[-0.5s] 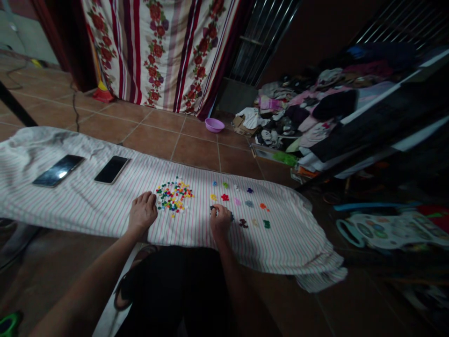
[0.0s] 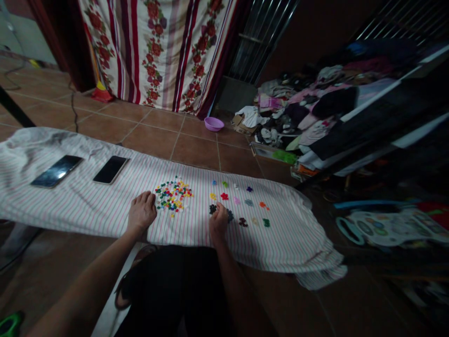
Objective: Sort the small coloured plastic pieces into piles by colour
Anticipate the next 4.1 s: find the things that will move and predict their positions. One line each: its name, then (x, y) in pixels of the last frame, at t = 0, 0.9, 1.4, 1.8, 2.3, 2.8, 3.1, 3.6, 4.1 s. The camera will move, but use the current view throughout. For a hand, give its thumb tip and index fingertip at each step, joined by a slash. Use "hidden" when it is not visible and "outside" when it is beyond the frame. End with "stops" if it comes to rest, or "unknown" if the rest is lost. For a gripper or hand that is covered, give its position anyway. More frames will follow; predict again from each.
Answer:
small brown plastic piece: hidden hidden hidden hidden hidden hidden hidden (169, 193) (180, 198)
right hand: (217, 213)/(215, 204) (217, 216)/(218, 202) (218, 215)/(217, 201) (216, 213)/(215, 201) (188, 201)/(182, 196) (173, 195)/(170, 194) (171, 195)/(169, 194) (172, 194)/(171, 194) (180, 201)/(180, 199)

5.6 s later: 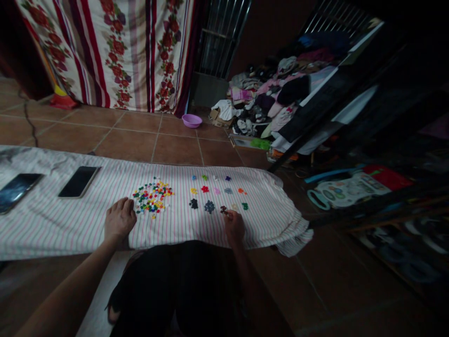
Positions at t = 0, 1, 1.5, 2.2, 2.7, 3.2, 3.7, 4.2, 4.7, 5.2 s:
left hand: (131, 209)/(133, 201) (131, 209)/(132, 202) (131, 209)/(132, 201) (130, 209)/(133, 202) (130, 209)/(128, 200) (136, 217)/(129, 206) (141, 233)/(130, 217) stops
right hand: (227, 216)/(226, 213) (221, 210)/(221, 206) (222, 208)/(222, 206) (234, 209)/(230, 206) (235, 208)/(230, 206) (235, 208)/(231, 206) (235, 208)/(231, 206) (220, 200)/(218, 196) (177, 194)/(173, 193) (160, 190)/(157, 191)

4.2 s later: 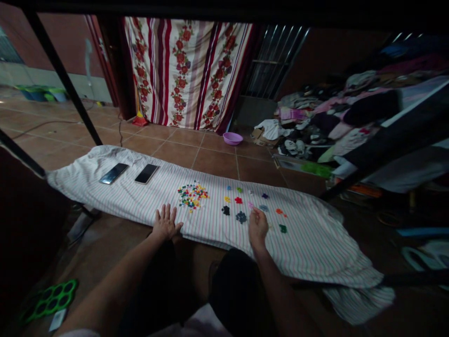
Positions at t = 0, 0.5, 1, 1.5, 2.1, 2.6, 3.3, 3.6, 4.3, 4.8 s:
small red plastic piece: hidden hidden hidden hidden (195, 190) (209, 191) (243, 197) (240, 197) hidden hidden
right hand: (254, 213)/(252, 209) (212, 198)/(209, 197) (198, 192)/(195, 193) (198, 192)/(195, 193) (197, 190)/(195, 191) (209, 193)/(207, 192) (245, 199)/(239, 197) (243, 198)/(238, 197) (242, 200)/(237, 197) (221, 193)/(217, 192)

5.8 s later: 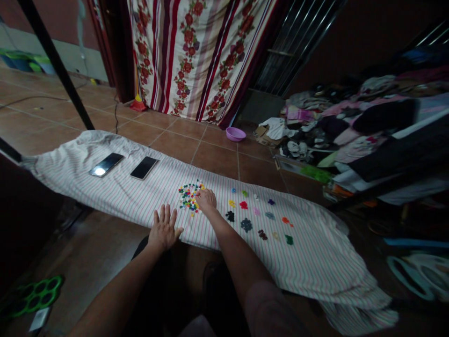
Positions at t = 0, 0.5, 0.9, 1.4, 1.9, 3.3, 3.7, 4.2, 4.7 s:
small red plastic piece: (196, 195) (204, 194) (233, 199) (253, 208) (248, 208) hidden hidden hidden hidden
right hand: (197, 196)/(197, 197) (206, 196)/(203, 194) (234, 202)/(231, 200) (254, 210)/(250, 207) (250, 209)/(246, 206) (225, 196)/(219, 193) (195, 193)/(191, 193) (187, 195)/(185, 195) (189, 193)/(186, 193)

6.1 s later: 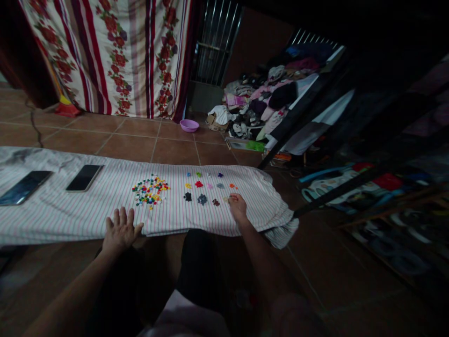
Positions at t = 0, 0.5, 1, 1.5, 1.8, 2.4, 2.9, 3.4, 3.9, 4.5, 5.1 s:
small green plastic piece: (231, 198) (239, 203) (240, 201) (237, 200) hidden hidden hidden hidden hidden hidden hidden
right hand: (230, 199)/(229, 196) (241, 206)/(238, 203) (242, 203)/(238, 199) (236, 201)/(237, 199) (236, 201)/(237, 199) (243, 203)/(243, 202) (206, 194)/(205, 191) (163, 192)/(158, 192) (145, 190)/(141, 192) (145, 191)/(142, 192) (149, 187)/(147, 187)

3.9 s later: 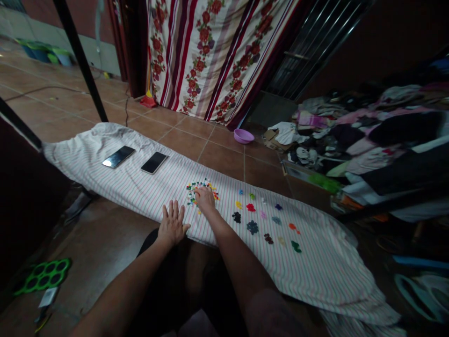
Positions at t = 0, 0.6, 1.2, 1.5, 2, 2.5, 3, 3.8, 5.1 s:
small green plastic piece: hidden hidden (201, 191) (207, 193) (247, 209) (295, 246) (301, 250) (300, 250) hidden
right hand: (197, 193)/(192, 193) (196, 193)/(192, 193) (201, 192)/(199, 190) (209, 196)/(207, 195) (248, 210)/(244, 208) (300, 251)/(297, 245) (306, 256)/(300, 251) (305, 255)/(298, 249) (205, 208)/(202, 204)

